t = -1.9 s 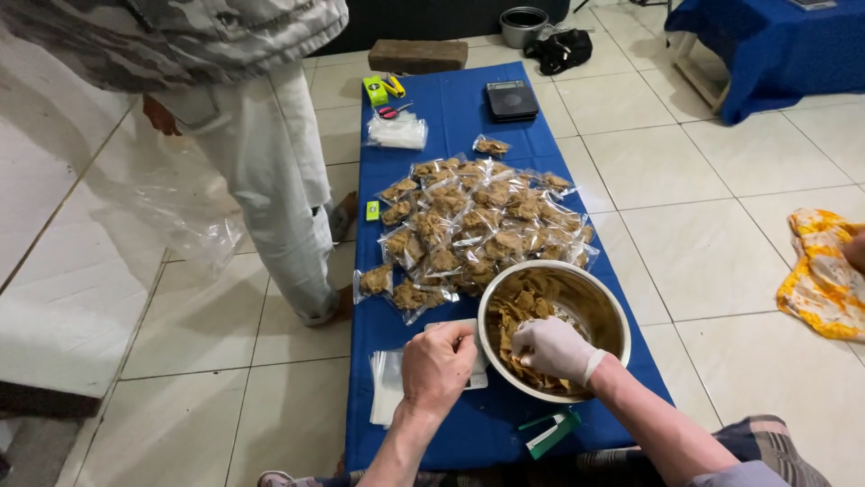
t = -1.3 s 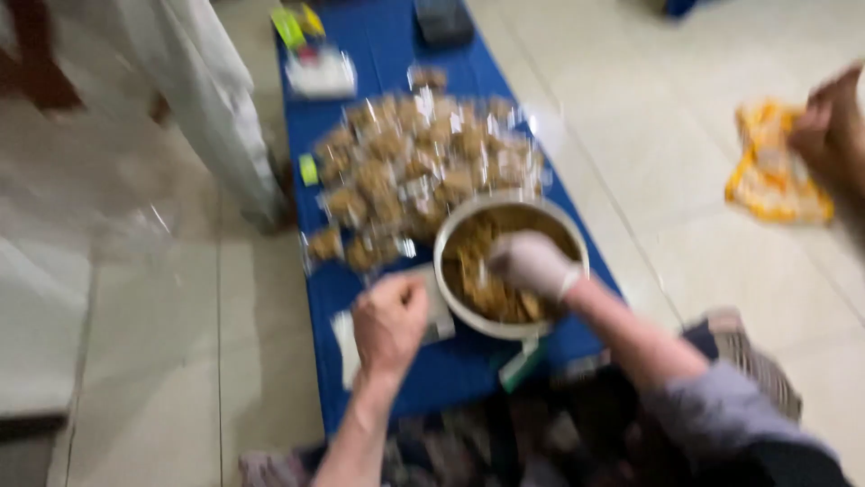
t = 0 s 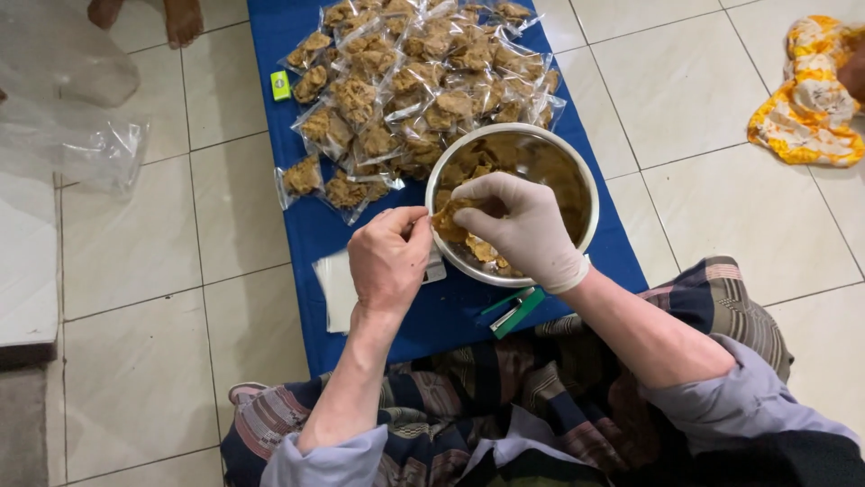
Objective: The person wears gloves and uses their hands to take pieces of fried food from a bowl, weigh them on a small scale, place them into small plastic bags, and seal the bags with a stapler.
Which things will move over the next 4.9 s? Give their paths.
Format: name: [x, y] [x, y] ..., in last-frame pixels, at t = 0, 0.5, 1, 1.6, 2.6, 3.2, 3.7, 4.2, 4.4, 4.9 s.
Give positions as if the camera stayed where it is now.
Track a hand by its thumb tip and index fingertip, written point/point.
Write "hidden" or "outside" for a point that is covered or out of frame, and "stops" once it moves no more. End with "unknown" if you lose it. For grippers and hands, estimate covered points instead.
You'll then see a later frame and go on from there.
small clear plastic bag: [432, 223] [437, 219] [435, 228] [431, 235] [398, 221] [419, 236] [457, 244] [466, 249] [468, 257] [404, 232]
left hand: [425, 219]/[429, 214] [428, 224]/[435, 186] [427, 230]/[421, 191] [423, 219]/[412, 183] [429, 237]/[409, 200] [432, 253]/[420, 212] [449, 263]/[452, 227] [477, 270]/[475, 233] [485, 272]/[485, 244] [433, 255]/[418, 212]
right hand: [451, 215]/[451, 190] [463, 219]/[453, 214] [454, 222]/[444, 215] [451, 245]/[438, 230] [480, 220]/[456, 220] [481, 213]/[473, 211] [492, 239]/[476, 222] [493, 229]/[487, 222] [484, 246]/[482, 245] [491, 193]/[484, 191]

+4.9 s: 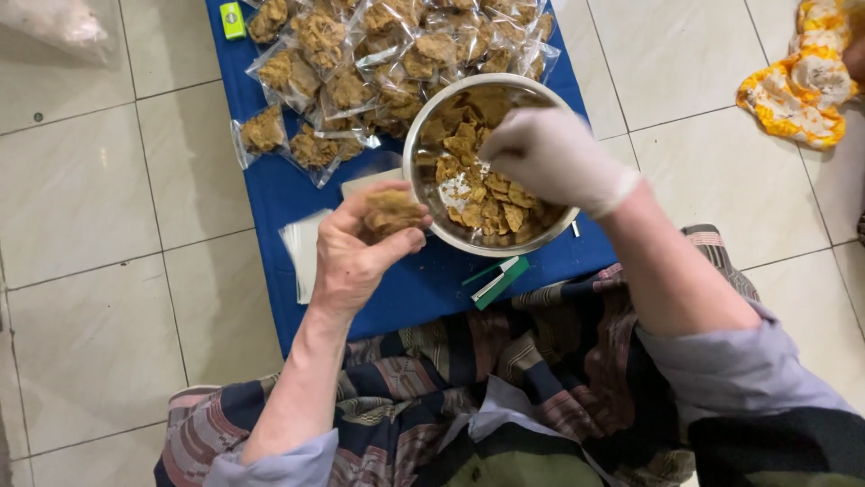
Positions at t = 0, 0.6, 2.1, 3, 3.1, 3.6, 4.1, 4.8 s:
small clear plastic bag: [393, 211] [392, 218] [436, 240] [429, 232] [430, 231] [455, 231] [411, 213] [367, 197]
left hand: [426, 237]/[410, 187] [423, 236]/[413, 197] [462, 247]/[458, 224] [471, 251]/[461, 212] [460, 238]/[457, 212] [437, 216]/[447, 213] [387, 201]/[392, 183] [332, 201]/[334, 201]
right hand: [489, 164]/[482, 162] [469, 173]/[472, 169] [451, 242]/[446, 228] [451, 236]/[446, 218] [449, 238]/[432, 223] [462, 218]/[449, 219] [447, 197]/[423, 171] [492, 181]/[468, 164]

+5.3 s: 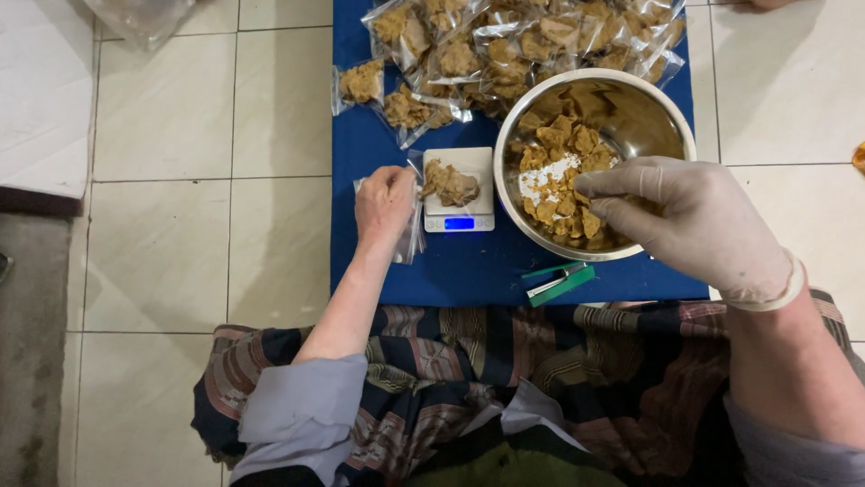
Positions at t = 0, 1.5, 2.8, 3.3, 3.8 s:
small clear plastic bag: [447, 183] [447, 185] [400, 159] [312, 367] [419, 296]
left hand: [404, 174]/[410, 176] [410, 185]/[403, 176] [374, 171]/[374, 138] [280, 319]/[271, 296] [375, 313]/[396, 283]
right hand: [599, 204]/[579, 182] [591, 212]/[573, 196] [600, 223]/[586, 195] [671, 299]/[643, 250] [613, 310]/[595, 259]

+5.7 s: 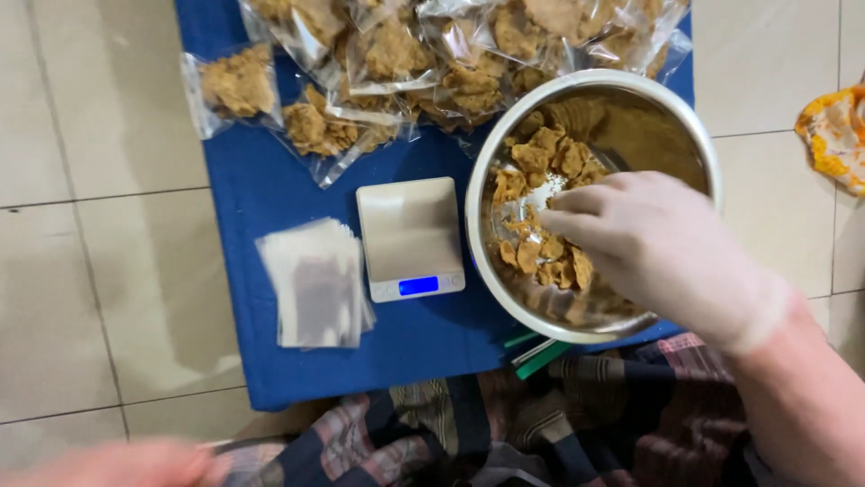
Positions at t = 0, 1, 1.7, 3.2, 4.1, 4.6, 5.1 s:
small clear plastic bag: hidden [384, 266] [462, 235] [426, 209] [424, 204] [442, 181] [500, 258]
right hand: [579, 211]/[551, 199] [551, 185]/[523, 190] [578, 173]/[578, 148] [540, 153]/[549, 145] [510, 221]/[520, 220] [508, 256]/[498, 271] [507, 264]/[517, 264]

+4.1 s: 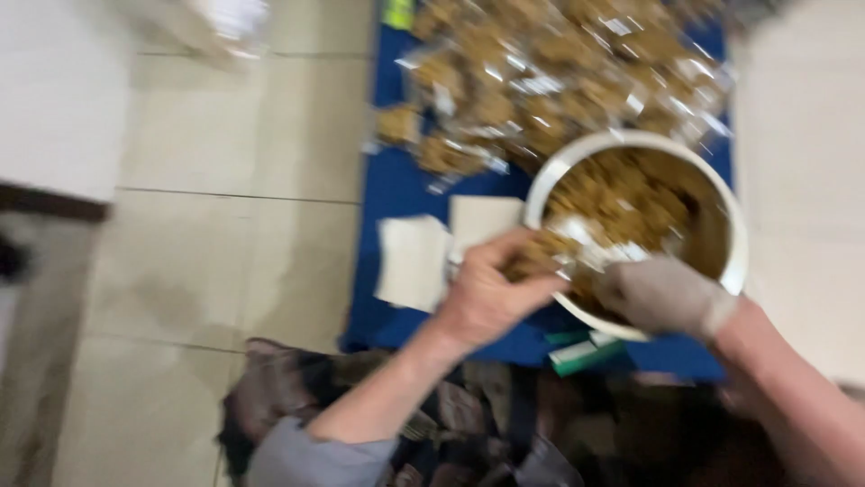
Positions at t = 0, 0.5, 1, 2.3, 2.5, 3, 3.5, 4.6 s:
small clear plastic bag: [543, 254] [558, 242] [596, 318] [613, 296] [625, 286] [628, 290] [647, 273] [646, 269]
left hand: [563, 279]/[557, 244] [567, 284]/[566, 248] [600, 352]/[612, 307] [630, 327]/[644, 285] [636, 324]/[644, 262] [623, 262]/[635, 253] [641, 243]/[634, 234] [645, 239]/[641, 234]
right hand: [605, 297]/[614, 299] [601, 323]/[589, 335] [599, 332]/[608, 334] [663, 267]/[621, 270] [661, 268]/[653, 226] [644, 266]/[650, 270] [652, 245]/[651, 246] [674, 244]/[669, 217]

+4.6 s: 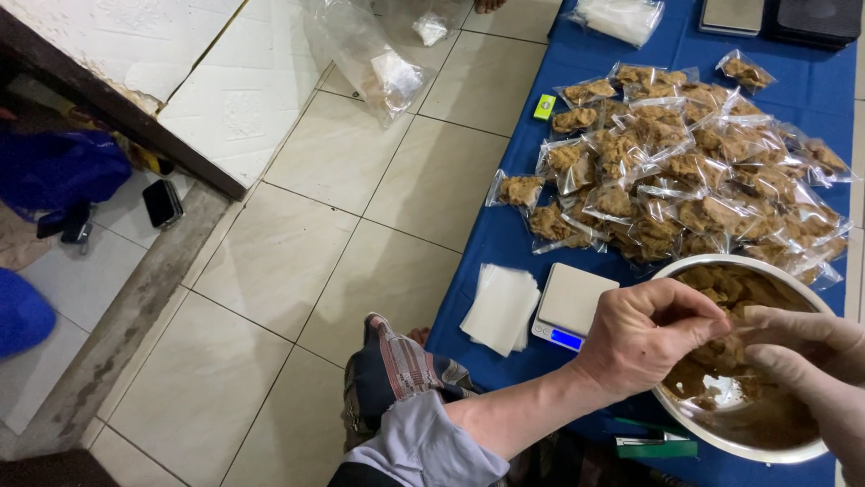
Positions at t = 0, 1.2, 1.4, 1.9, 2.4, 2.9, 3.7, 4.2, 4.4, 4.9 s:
small clear plastic bag: [720, 354] [740, 355] [728, 346] [746, 373] [758, 384] [738, 375] [765, 374] [777, 381] stops
left hand: [724, 327]/[721, 321] [731, 325]/[731, 320] [718, 321]/[724, 318] [736, 331]/[753, 326] [729, 336]/[752, 341] [728, 339]/[743, 322] [732, 337]/[759, 335] [743, 351]/[759, 351] [752, 345]/[764, 345] [763, 354]/[780, 361]
right hand: [749, 347]/[747, 323] [773, 349]/[770, 323] [760, 340]/[762, 317] [788, 359]/[800, 341] [805, 363]/[807, 363] [766, 354]/[762, 332] [802, 354]/[807, 353] [808, 353]/[818, 353] [806, 352]/[809, 356] [803, 366]/[797, 363]

